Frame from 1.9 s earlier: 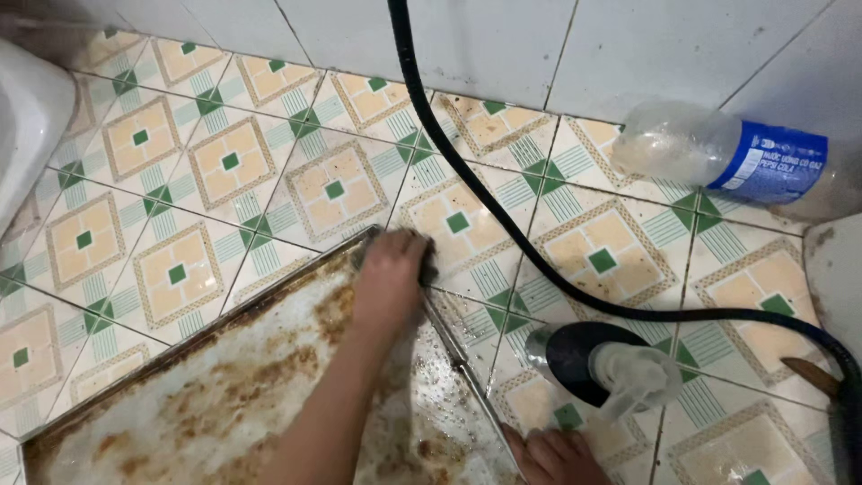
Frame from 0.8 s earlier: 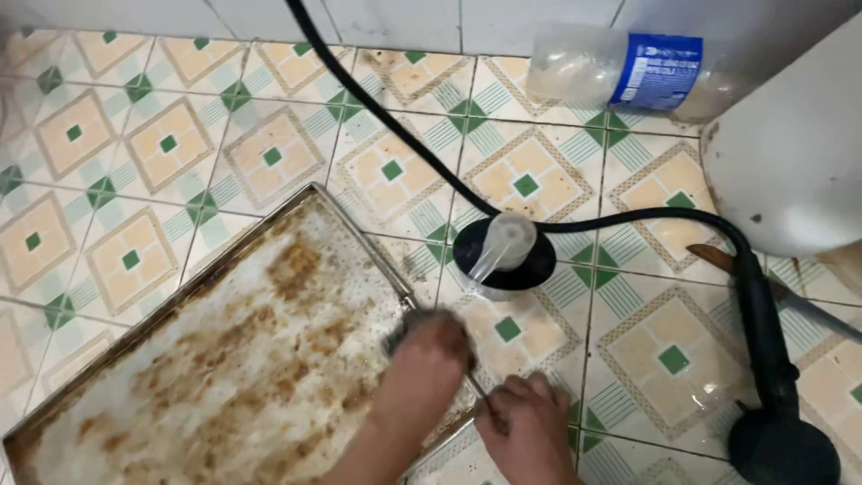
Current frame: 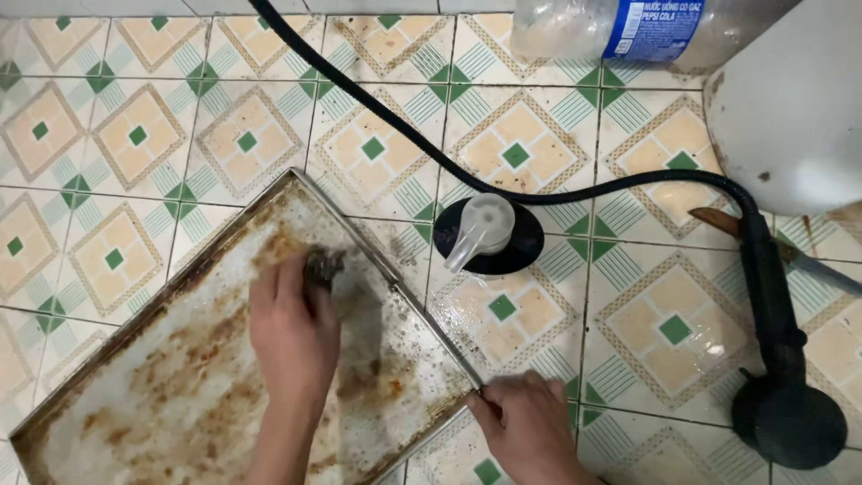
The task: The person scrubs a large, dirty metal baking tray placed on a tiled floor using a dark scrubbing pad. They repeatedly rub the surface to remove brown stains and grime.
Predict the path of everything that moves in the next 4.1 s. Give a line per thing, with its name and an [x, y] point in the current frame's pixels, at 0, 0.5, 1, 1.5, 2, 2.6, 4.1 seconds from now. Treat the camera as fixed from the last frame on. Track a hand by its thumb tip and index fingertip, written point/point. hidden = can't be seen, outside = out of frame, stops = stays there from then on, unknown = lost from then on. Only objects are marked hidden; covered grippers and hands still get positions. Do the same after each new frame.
large stained metal baking tray: [249, 366] [243, 365] [239, 364] [234, 368] [233, 368] [231, 373] [243, 401]
dark steel wool scrubbing pad: [319, 267] [445, 343] [415, 307] [423, 329] [424, 328] [444, 359] [346, 270]
left hand: [308, 289]/[306, 250] [474, 382]/[479, 353] [416, 338]/[442, 327] [427, 366]/[451, 348] [433, 349]/[452, 341] [462, 397]/[477, 394] [348, 280]/[362, 255]
right hand: [467, 398]/[491, 423] [466, 400]/[464, 426] [463, 390]/[456, 396] [458, 397]/[455, 413] [459, 388]/[452, 401] [458, 400]/[478, 413] [491, 369]/[476, 329]

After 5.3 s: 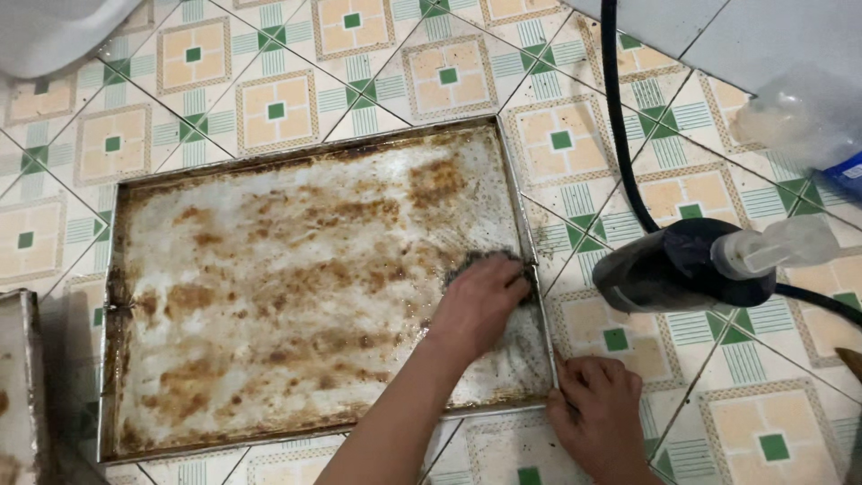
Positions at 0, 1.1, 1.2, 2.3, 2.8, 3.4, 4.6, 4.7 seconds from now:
dark steel wool scrubbing pad: [488, 272] [502, 358] [485, 359] [530, 380] [512, 351] [504, 352] [496, 339] [492, 333]
left hand: [503, 308]/[528, 284] [529, 382]/[540, 376] [517, 399]/[524, 391] [554, 395]/[556, 388] [517, 364]/[529, 349] [539, 381]/[547, 373] [533, 375]/[532, 375] [546, 351]/[543, 359]
right hand: [556, 394]/[552, 360] [531, 285]/[540, 284] [528, 283]/[537, 282] stops

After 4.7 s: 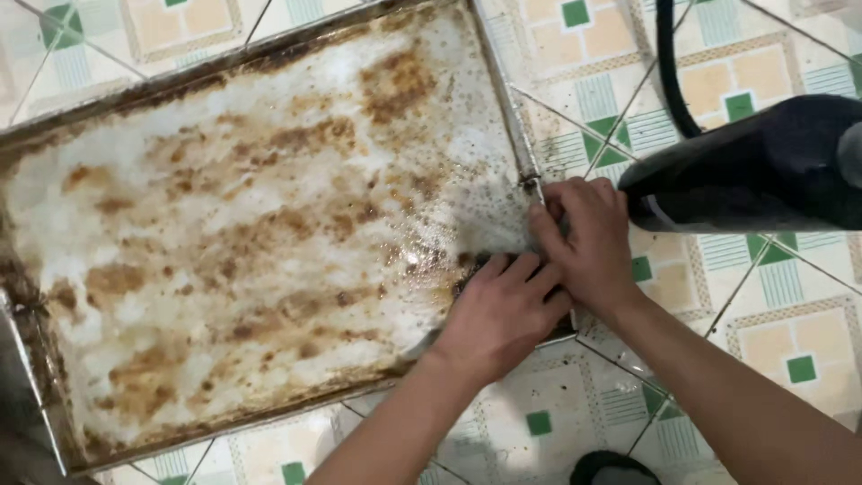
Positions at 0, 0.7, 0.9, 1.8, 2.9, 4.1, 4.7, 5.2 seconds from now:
large stained metal baking tray: [276, 226] [272, 235] [276, 229] [280, 223] [274, 225] [274, 225] [281, 223] [296, 228]
dark steel wool scrubbing pad: [492, 276] [483, 271] [497, 298] [538, 266] [522, 274] [374, 334] [461, 348] [435, 362]
left hand: [556, 294]/[553, 303] [516, 290]/[518, 266] [550, 338]/[552, 336] [583, 271]/[563, 262] [541, 293]/[549, 258] [373, 350]/[391, 325] [476, 377]/[489, 336] [460, 381]/[458, 373]
right hand: [530, 208]/[543, 205] [540, 204]/[551, 199] [550, 200]/[555, 194] [541, 193]/[576, 215] [541, 184]/[559, 220] [530, 181]/[545, 200] [541, 229]/[548, 217] [549, 227]/[565, 232]

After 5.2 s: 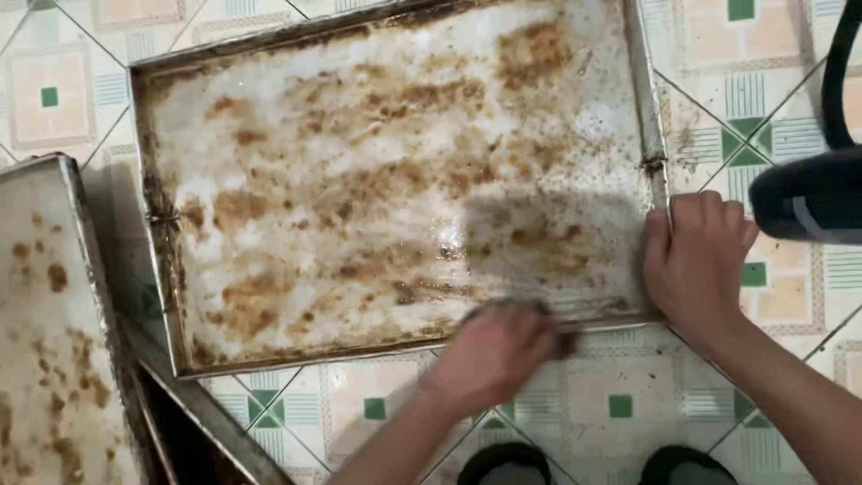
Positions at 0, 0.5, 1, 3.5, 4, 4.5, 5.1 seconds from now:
large stained metal baking tray: [401, 186] [405, 188] [402, 184] hidden hidden hidden [430, 184]
dark steel wool scrubbing pad: [525, 329] [516, 332] [491, 333] [246, 347] [220, 354] [342, 335] [352, 339]
left hand: [551, 349]/[547, 343] [534, 360]/[517, 340] [513, 357]/[514, 341] [279, 321]/[288, 328] [232, 344]/[243, 333] [351, 328]/[353, 341] [367, 347]/[358, 362]

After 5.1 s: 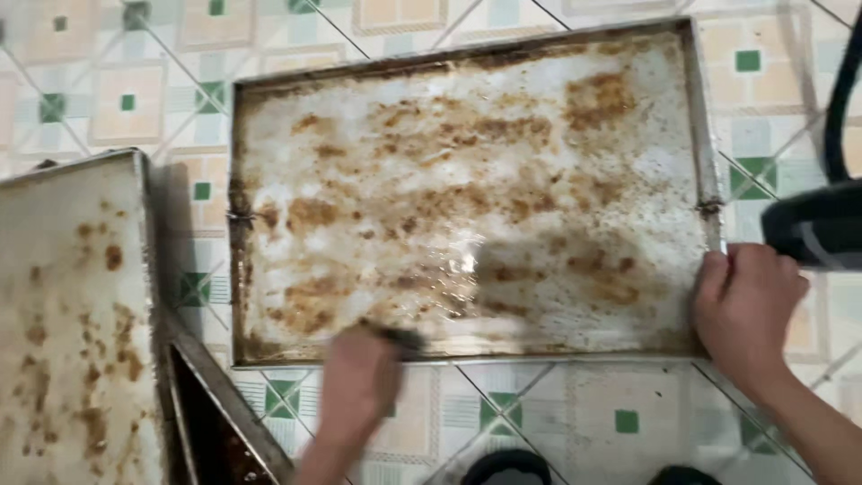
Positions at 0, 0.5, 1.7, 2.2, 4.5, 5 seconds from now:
large stained metal baking tray: [469, 205] [445, 202] [462, 191] [462, 210] hidden [479, 217]
dark steel wool scrubbing pad: [388, 344] [547, 343] [434, 243] [365, 269] outside [608, 27]
left hand: [402, 352]/[392, 366] [566, 365]/[554, 362] [443, 282]/[444, 240] [375, 293]/[377, 234] [641, 5]/[646, 2] [613, 51]/[641, 20]
right hand: [712, 259]/[718, 266] [705, 251]/[706, 262] [715, 242]/[726, 228] [542, 316]/[534, 340] unknown

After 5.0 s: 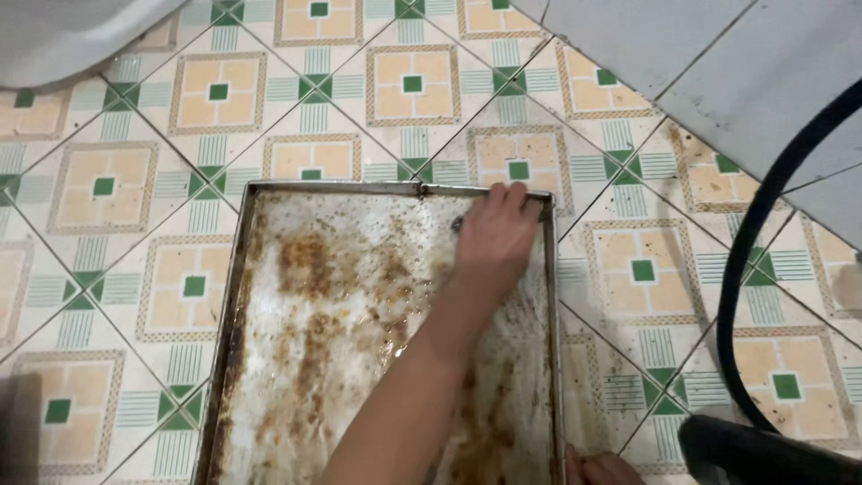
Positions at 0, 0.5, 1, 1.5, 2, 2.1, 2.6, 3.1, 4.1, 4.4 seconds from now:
large stained metal baking tray: [388, 384] [383, 391] [384, 386] [379, 386] [382, 388] [384, 394] [387, 401] [385, 398] [376, 400] [385, 402]
dark steel wool scrubbing pad: [496, 216] [497, 261] [514, 314] [514, 364] [502, 300] [500, 271] [505, 280] [548, 208] [462, 336] [472, 449]
left hand: [501, 238]/[524, 212] [521, 284]/[542, 280] [534, 353]/[550, 350] [510, 416]/[536, 420] [514, 340]/[547, 326] [529, 291]/[546, 292] [534, 310]/[538, 284] [565, 238]/[546, 189] [481, 380]/[481, 346] outside/[477, 452]
right hand: [570, 464]/[568, 458] [573, 448]/outside [581, 458]/[572, 449] [566, 461]/[565, 449] outside/[567, 450] outside/[567, 452] outside/[568, 451] outside/[572, 440] outside/[569, 442] outside

